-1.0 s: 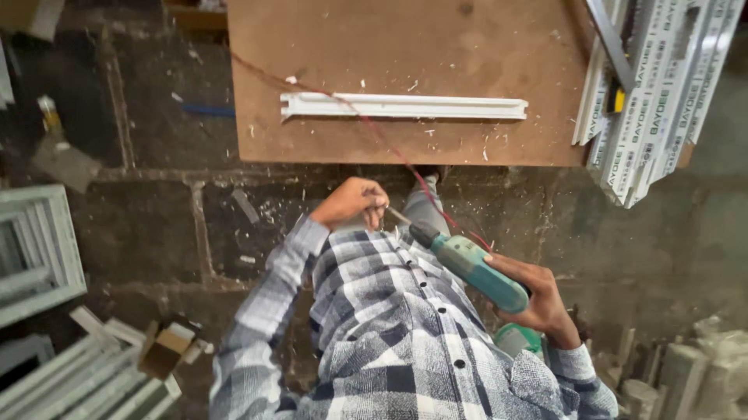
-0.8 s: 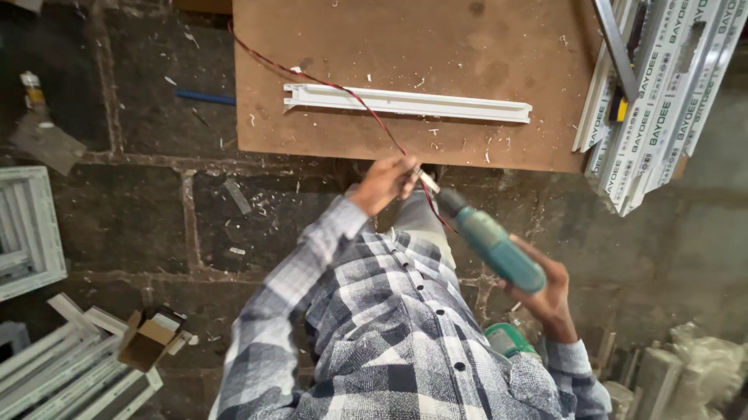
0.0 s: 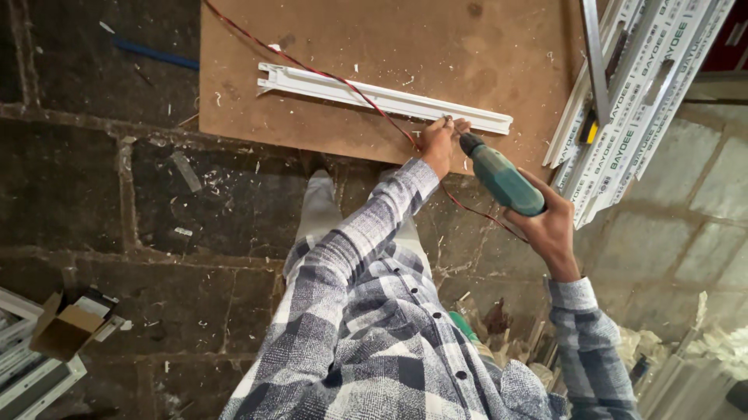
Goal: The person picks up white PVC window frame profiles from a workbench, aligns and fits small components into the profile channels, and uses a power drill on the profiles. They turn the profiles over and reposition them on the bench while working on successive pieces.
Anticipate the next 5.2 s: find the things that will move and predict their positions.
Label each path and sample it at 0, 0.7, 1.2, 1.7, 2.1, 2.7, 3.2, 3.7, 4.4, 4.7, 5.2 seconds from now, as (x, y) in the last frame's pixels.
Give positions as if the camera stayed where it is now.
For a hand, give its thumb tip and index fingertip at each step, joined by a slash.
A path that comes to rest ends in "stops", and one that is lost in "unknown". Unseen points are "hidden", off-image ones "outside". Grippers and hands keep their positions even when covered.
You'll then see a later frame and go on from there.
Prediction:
teal corded power drill: (505, 178) (508, 159) (517, 112) (511, 114) (503, 111) (496, 115) (495, 114) (489, 110) (541, 106) (556, 41) (553, 52)
white PVC frame profile: (383, 99) (385, 101) (383, 100) (368, 97) (370, 96) (377, 98) (382, 99) (385, 99) (406, 101) stops
left hand: (455, 109)/(465, 107) (454, 107)/(466, 103) (493, 140)/(520, 95) (480, 143)/(500, 115) (472, 141)/(500, 107) (477, 143)/(497, 96) (476, 141)/(490, 99) (402, 151)/(401, 124) (436, 128)/(438, 97) (436, 140)/(445, 107) (415, 131)/(429, 104)
right hand: (507, 210)/(519, 171) (515, 193)/(524, 149) (503, 132)/(523, 126) (496, 135)/(512, 106) (491, 132)/(506, 102) (489, 139)/(495, 101) (489, 139)/(494, 101) (476, 129)/(495, 105) (532, 127)/(534, 86) (562, 21)/(548, 26) (540, 83)/(563, 63)

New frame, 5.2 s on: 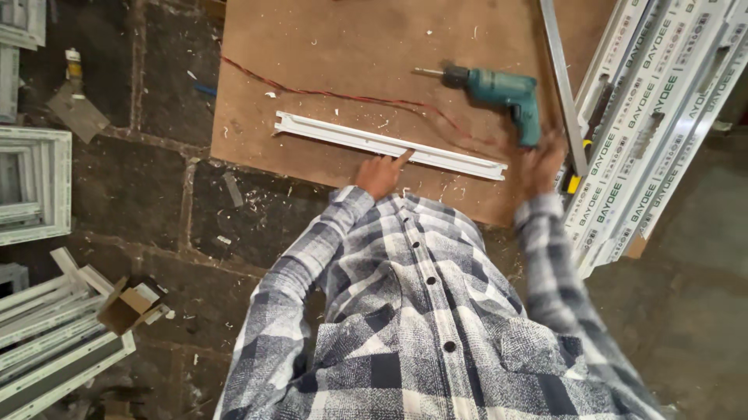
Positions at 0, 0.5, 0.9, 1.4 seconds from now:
white PVC frame profile: (392, 147) (375, 152) stops
left hand: (398, 170)/(413, 147) (419, 172)/(400, 169) stops
right hand: (520, 132)/(545, 114) (464, 194)/(472, 173) (459, 199)/(465, 181) (459, 193)/(465, 174)

